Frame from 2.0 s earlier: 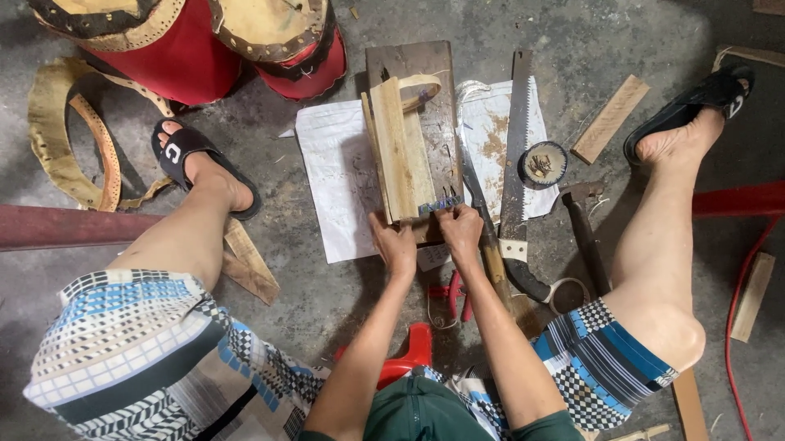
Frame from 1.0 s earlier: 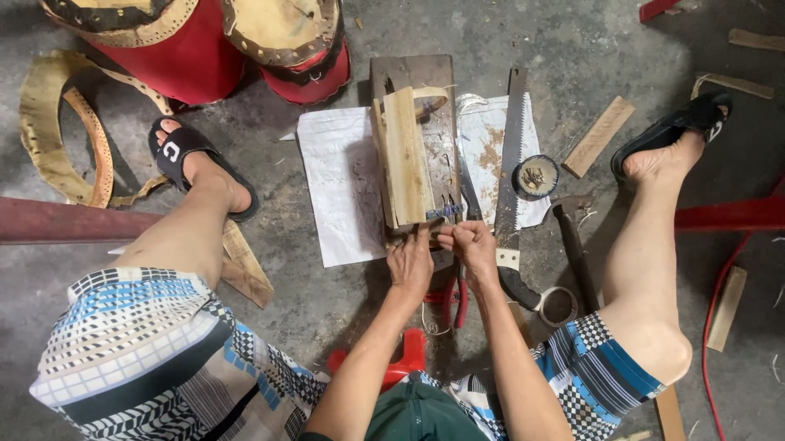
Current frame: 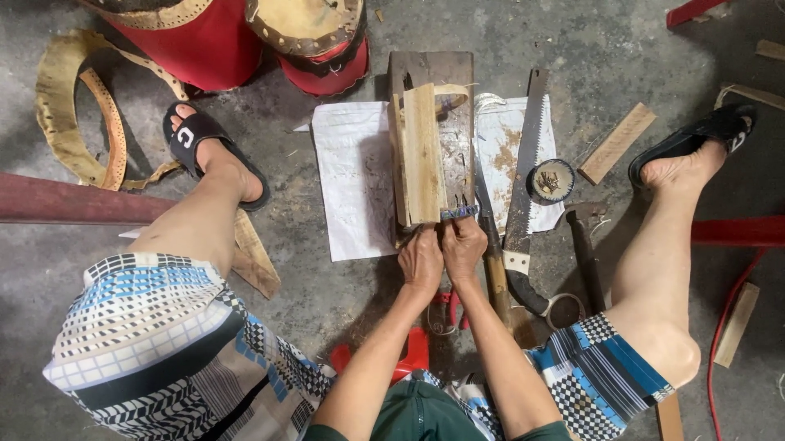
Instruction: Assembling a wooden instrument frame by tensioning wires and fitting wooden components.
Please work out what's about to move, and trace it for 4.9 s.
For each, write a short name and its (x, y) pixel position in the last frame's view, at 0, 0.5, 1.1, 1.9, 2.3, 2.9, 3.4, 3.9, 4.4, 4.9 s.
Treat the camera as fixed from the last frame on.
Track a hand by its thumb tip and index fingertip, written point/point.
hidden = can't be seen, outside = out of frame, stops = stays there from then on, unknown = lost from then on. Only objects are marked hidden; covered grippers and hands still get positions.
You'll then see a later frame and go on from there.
red-handled pliers: (455, 300) (455, 300) (455, 300) (455, 300) (455, 300) (455, 300) (455, 300) (455, 300) (455, 300) (462, 282)
left hand: (432, 237)/(433, 224) (436, 229)/(430, 239) (436, 227)/(433, 242) (432, 225)/(433, 241) (433, 225)/(432, 241) (431, 225)/(433, 239) stops
right hand: (451, 217)/(446, 221) (449, 219)/(446, 226) (448, 223)/(440, 229) (447, 225)/(438, 224) (449, 225)/(439, 225) (451, 226)/(438, 224) (452, 226)/(440, 223) (452, 227)/(441, 224) (485, 297)/(486, 297) (449, 293)/(461, 295)

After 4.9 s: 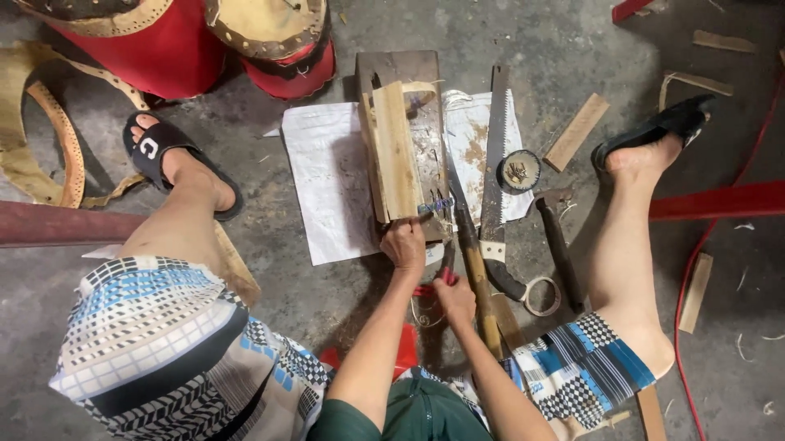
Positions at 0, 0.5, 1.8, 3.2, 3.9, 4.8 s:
red-handled pliers: (448, 268) (466, 268) (447, 213) (437, 224) (429, 225) (425, 223)
left hand: (415, 219)/(418, 226) (412, 220)/(416, 228) (414, 220)/(417, 233) (414, 222)/(416, 223) (412, 236)/(413, 222) (413, 231)/(418, 209)
right hand: (435, 283)/(447, 284) (449, 287)/(460, 275) (437, 248)/(452, 217) (440, 256)/(454, 232) (436, 248)/(451, 220) (431, 246)/(445, 226)

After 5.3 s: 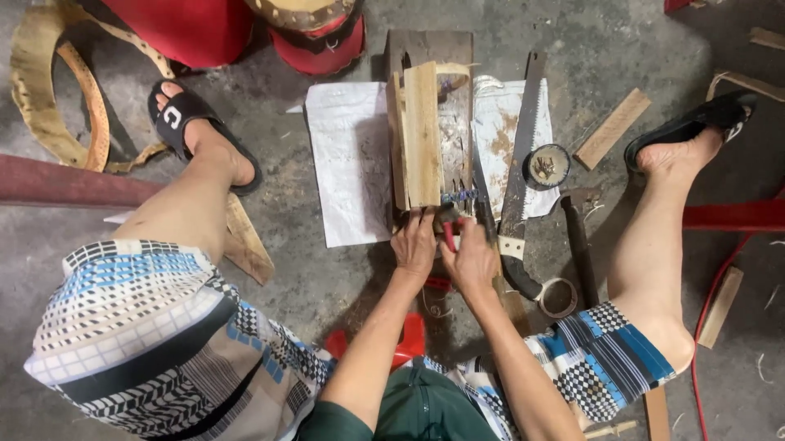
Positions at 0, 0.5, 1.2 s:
left hand: (426, 225)/(433, 205) (426, 227)/(434, 203) (407, 214)/(398, 190)

